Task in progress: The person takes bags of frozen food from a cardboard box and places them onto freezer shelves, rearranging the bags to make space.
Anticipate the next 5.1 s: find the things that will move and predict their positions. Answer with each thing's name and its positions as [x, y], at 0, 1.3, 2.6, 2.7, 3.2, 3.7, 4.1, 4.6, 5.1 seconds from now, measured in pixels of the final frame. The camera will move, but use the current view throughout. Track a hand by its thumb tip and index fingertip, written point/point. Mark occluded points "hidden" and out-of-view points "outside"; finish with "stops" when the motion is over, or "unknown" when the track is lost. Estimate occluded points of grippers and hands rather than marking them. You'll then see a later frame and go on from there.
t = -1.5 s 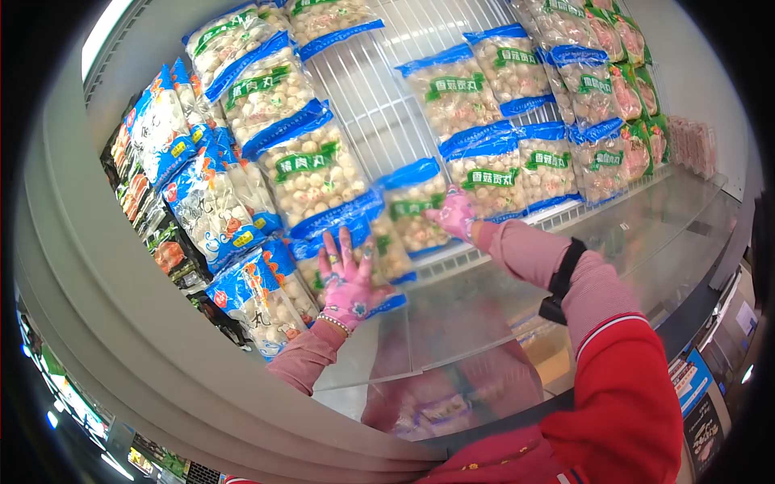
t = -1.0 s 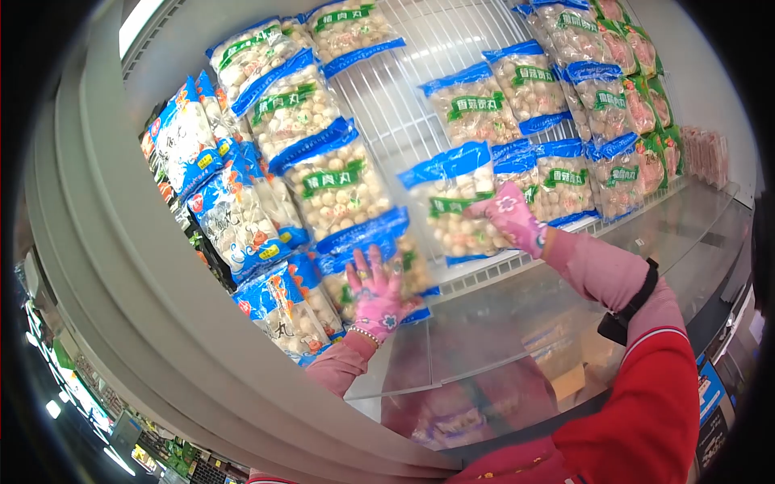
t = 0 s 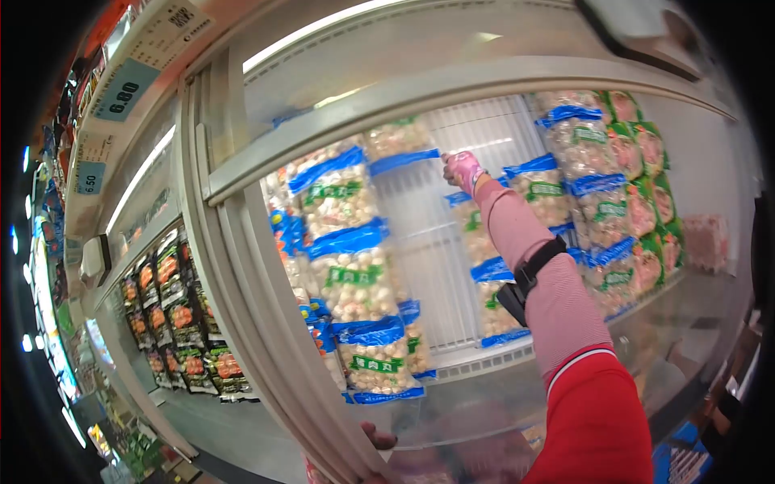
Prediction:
left hand: outside/[355, 434] [371, 470]/[341, 420] [374, 464]/[311, 410] [367, 453]/[310, 401] [338, 441]/[311, 392] outside [532, 481]/[537, 476] outside [552, 483]/outside
right hand: [443, 172]/[435, 164] [347, 239]/[351, 219] [620, 429]/[618, 396] unknown

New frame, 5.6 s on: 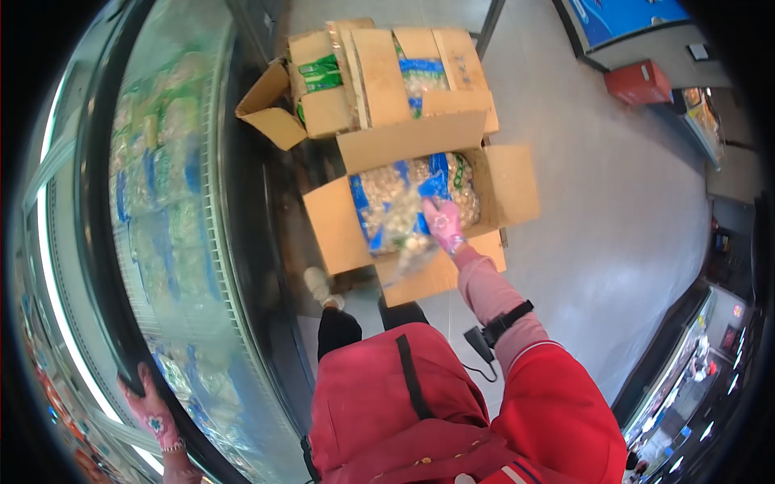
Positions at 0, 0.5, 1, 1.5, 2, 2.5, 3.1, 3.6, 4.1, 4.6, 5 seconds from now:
blue-edged bag of pork meatballs: [400, 203] [191, 302] [63, 352] [80, 358] [211, 316] [218, 310] [227, 302] stops
blue-edged bag of pork meatballs: [409, 248] outside [113, 445] [88, 413] [84, 347] [98, 317] [96, 328] [81, 364] [109, 347] [147, 313] [170, 322]
left hand: [141, 370]/[116, 369] [127, 394]/[92, 369] [68, 415]/[66, 397] [82, 427]/[76, 412] [154, 335]/[158, 326] [170, 322]/[165, 301] [93, 346]/[97, 335] [93, 390]/[79, 371] [180, 482]/[169, 477] [219, 482]/[216, 481] [216, 477]/[211, 471]
right hand: [425, 198]/[426, 206] [98, 382]/[107, 345] unknown

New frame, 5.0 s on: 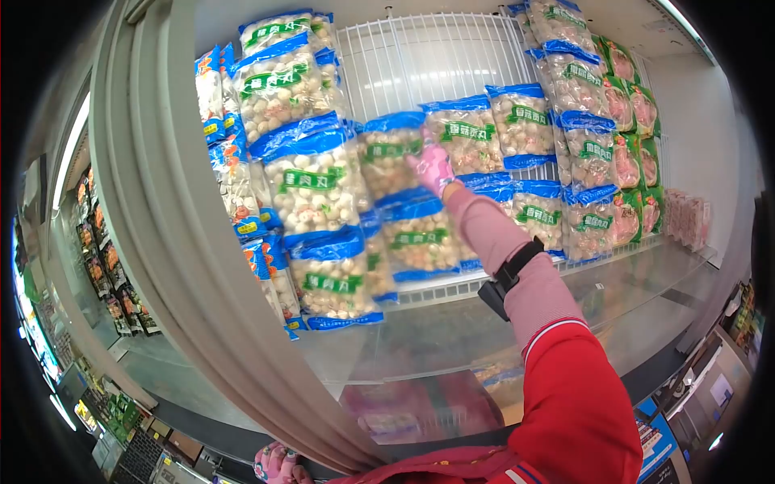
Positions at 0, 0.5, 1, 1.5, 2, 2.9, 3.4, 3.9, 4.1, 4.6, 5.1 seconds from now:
blue-edged bag of pork meatballs: [395, 157] [392, 161] [395, 164] [395, 162] [411, 171] stops
blue-edged bag of pork meatballs: hidden hidden hidden hidden hidden [513, 355] [513, 355] [511, 353] [515, 358] [573, 445] outside
blue-edged bag of pork meatballs: hidden hidden hidden hidden hidden [493, 373] [492, 368] [487, 364] [489, 369] [532, 437] outside
left hand: [298, 459]/[298, 449] [301, 459]/[298, 451] [303, 460]/[298, 455] [301, 455]/[296, 448] [302, 467]/[296, 455] [490, 457]/[499, 451] [496, 436]/[514, 440] [503, 442]/[520, 451] [513, 435]/[519, 451] [534, 458]/[566, 462] outside
right hand: [408, 153]/[423, 132] [430, 160]/[424, 139] [409, 244]/[423, 199] [376, 199]/[369, 160] [424, 199]/[407, 173] [493, 398]/[490, 396] [509, 363]/[510, 372] [510, 362]/[504, 364] [513, 369]/[503, 368] [567, 443]/[565, 438] outside

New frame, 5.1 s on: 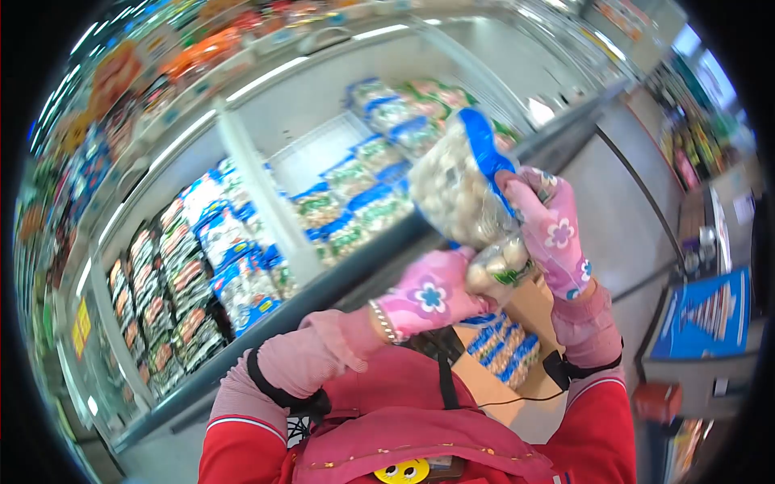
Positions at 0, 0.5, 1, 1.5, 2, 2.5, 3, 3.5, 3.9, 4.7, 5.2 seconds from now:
blue-edged bag of pork meatballs: [460, 184] [354, 140] [400, 146] [300, 205] [306, 161] [300, 177] stops
blue-edged bag of pork meatballs: [499, 269] [322, 289] [197, 233] [290, 207] [353, 194] [353, 194] [353, 194] [361, 199] [366, 200] [314, 188] [288, 143]
left hand: [490, 303]/[482, 261] [266, 324]/[271, 299] [192, 253]/[188, 244] [275, 217]/[278, 216] [285, 190]/[279, 208] [300, 187]/[278, 211] [302, 196]/[280, 219] [301, 184]/[280, 211] [296, 213]/[286, 212] [304, 193]/[297, 194] [259, 215]/[251, 227]
right hand: [507, 183]/[493, 183] [349, 80]/[349, 92] [392, 121]/[398, 122] [307, 186]/[306, 198] [308, 156]/[308, 153] [306, 171]/[313, 156] [306, 183]/[298, 168] [377, 199]/[365, 190] [379, 209]/[374, 207] [329, 181]/[330, 188] [293, 127]/[294, 126]

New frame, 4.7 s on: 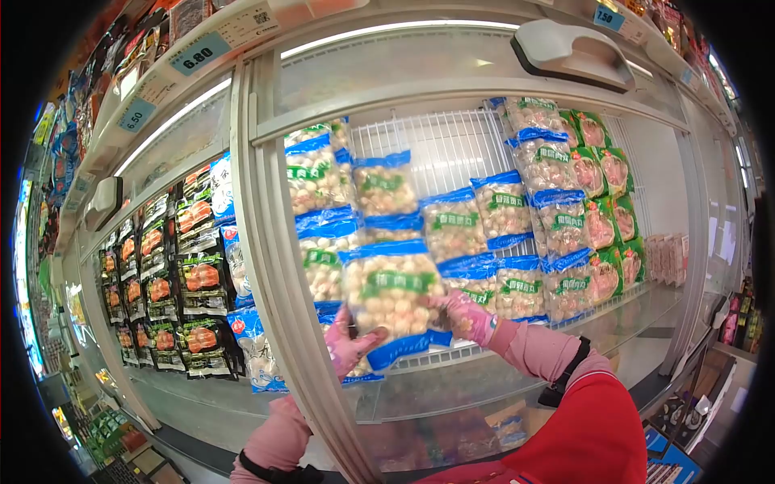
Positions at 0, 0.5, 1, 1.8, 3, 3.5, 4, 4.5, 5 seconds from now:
blue-edged bag of pork meatballs: [395, 296] [382, 144] [377, 133] stops
blue-edged bag of pork meatballs: hidden hidden hidden hidden [496, 451] [488, 440] [512, 466] outside outside
left hand: [376, 333]/[365, 310] [294, 391]/[280, 365] [303, 397]/[303, 378] [344, 435]/[293, 378] [419, 450]/[403, 424] [374, 447]/[364, 423] [378, 433]/[365, 411] outside outside
right hand: [421, 301]/[418, 294] [398, 134]/[401, 125] [400, 164]/[401, 149] [473, 227]/[459, 203] [478, 474]/[481, 467] [487, 447]/[490, 439] [501, 470]/[500, 466] outside outside

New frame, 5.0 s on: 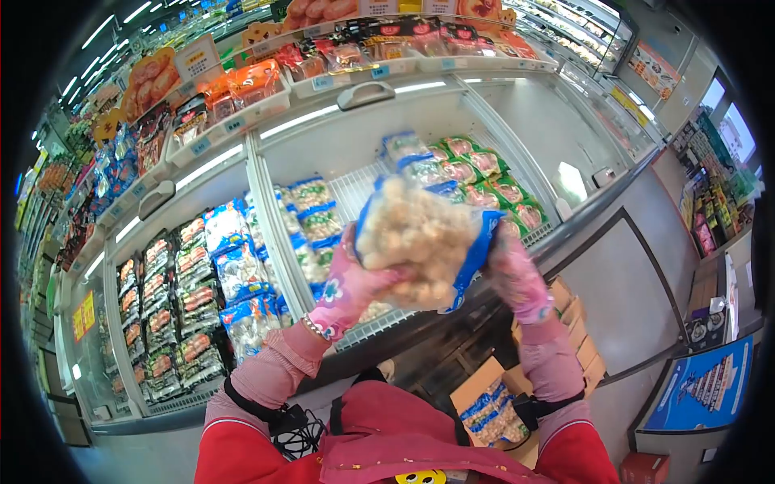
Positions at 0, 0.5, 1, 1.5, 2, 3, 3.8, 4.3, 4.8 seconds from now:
blue-edged bag of pork meatballs: [421, 242] [398, 207] [362, 234] [350, 247] [347, 242] [380, 244] [345, 287] hidden hidden
left hand: [407, 274]/[381, 226] [324, 209]/[322, 206] [326, 222]/[345, 218] [317, 242]/[328, 236] [267, 190]/[315, 198] [286, 239]/[284, 203] [289, 248]/[289, 208] [293, 243]/[290, 213] [451, 300]/[434, 266]
right hand: [488, 251]/[471, 217] [421, 198]/[429, 178] [368, 247]/[369, 178] [356, 227]/[337, 165] [353, 207]/[349, 181] [387, 239]/[383, 241] [362, 299]/[344, 283] [445, 181]/[435, 164] [538, 420]/[538, 418]

